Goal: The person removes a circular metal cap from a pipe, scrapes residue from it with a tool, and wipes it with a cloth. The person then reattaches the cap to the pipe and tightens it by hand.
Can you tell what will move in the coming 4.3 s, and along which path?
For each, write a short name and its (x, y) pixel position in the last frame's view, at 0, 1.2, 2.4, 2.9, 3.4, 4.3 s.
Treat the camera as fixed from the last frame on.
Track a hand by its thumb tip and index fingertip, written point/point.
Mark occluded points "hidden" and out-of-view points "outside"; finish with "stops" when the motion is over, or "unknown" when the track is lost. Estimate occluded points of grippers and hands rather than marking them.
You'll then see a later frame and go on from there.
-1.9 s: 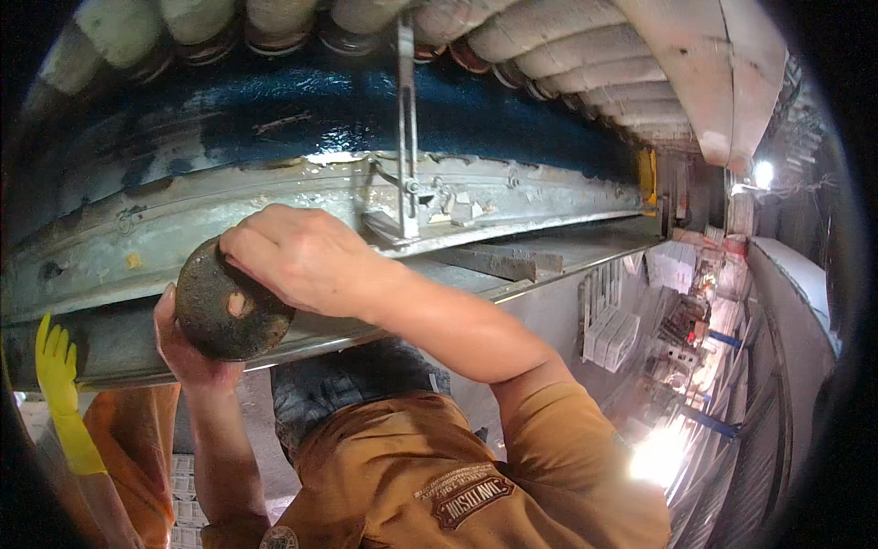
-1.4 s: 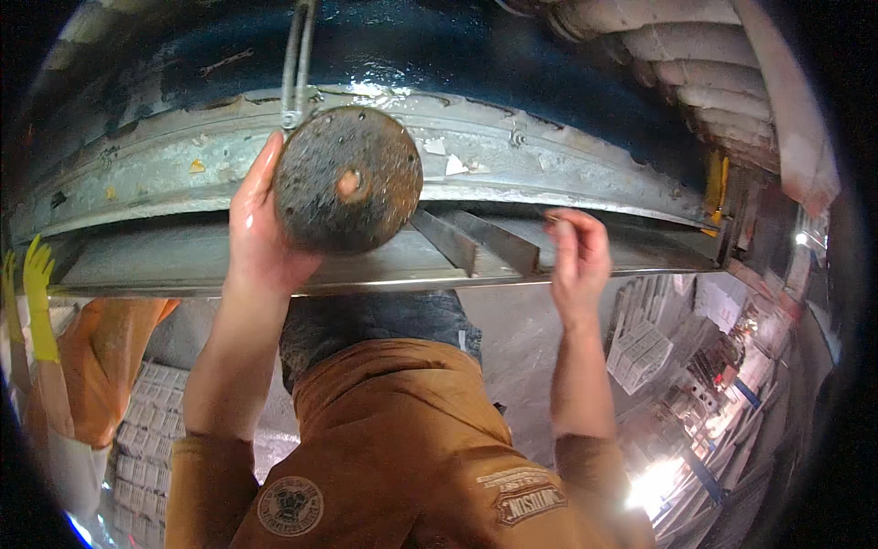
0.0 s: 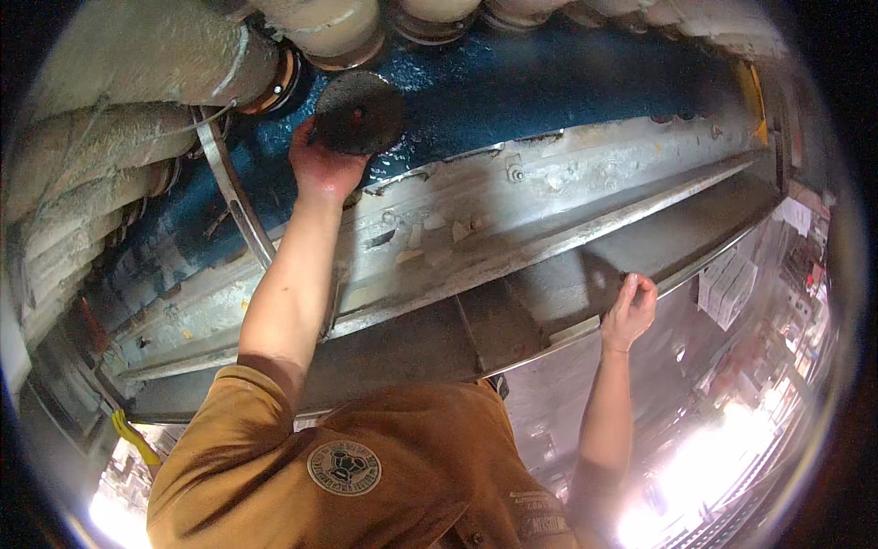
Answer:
round dark metal cap with center hole: (359, 114) (357, 78) (360, 69) (363, 67) (360, 70) (349, 73)
small dark bolt: (627, 276) (620, 276) (615, 273) (613, 273) (364, 67) hidden
left hand: (314, 120)/(339, 98) (309, 68)/(332, 39) (315, 66)/(336, 47) (319, 58)/(336, 43) (333, 59)/(345, 45) (325, 60)/(342, 44)
right hand: (631, 275)/(632, 277) (623, 273)/(624, 280) (622, 270)/(625, 278) (618, 270)/(621, 274) (370, 78)/(374, 66) (352, 67)/(362, 64)

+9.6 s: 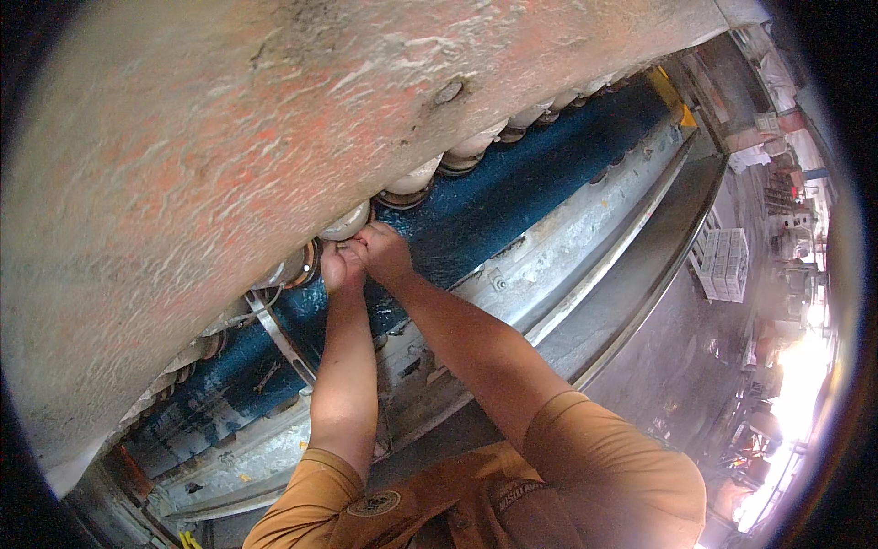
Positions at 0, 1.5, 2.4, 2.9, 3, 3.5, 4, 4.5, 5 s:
left hand: (331, 232)/(338, 221) (322, 230)/(333, 218) (322, 230)/(335, 220) (327, 229)/(335, 218) (328, 229)/(335, 219) (320, 230)/(333, 215) (323, 226)/(328, 212) (315, 225)/(320, 211) (312, 222)/(318, 210)
right hand: (352, 242)/(358, 236) (352, 246)/(353, 237) (343, 241)/(351, 235) (350, 243)/(350, 234) (349, 242)/(349, 234) (356, 242)/(362, 228) (388, 252)/(392, 240) (605, 321)/(608, 311) (610, 325)/(609, 320)

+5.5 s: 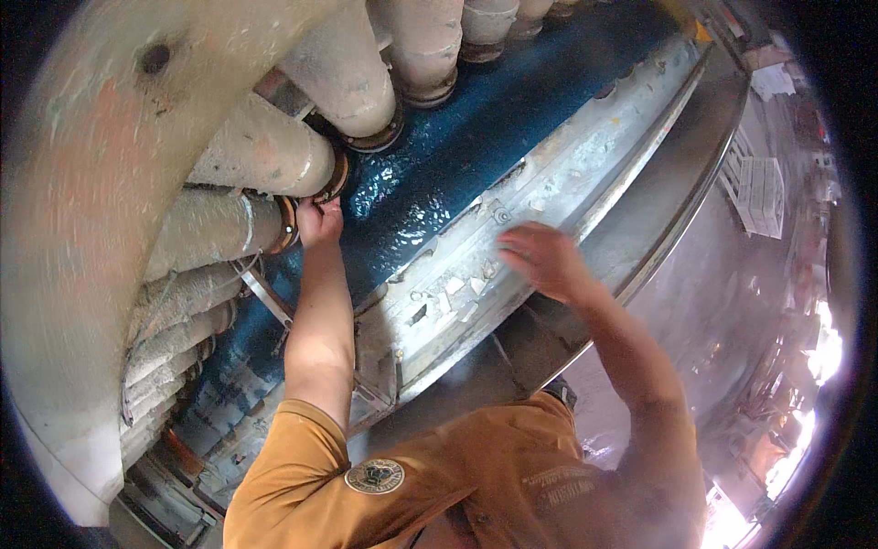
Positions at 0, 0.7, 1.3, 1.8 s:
right hand: (509, 251)/(507, 239) (331, 202)/(325, 196) (328, 199)/(334, 194) (332, 199)/(334, 190)

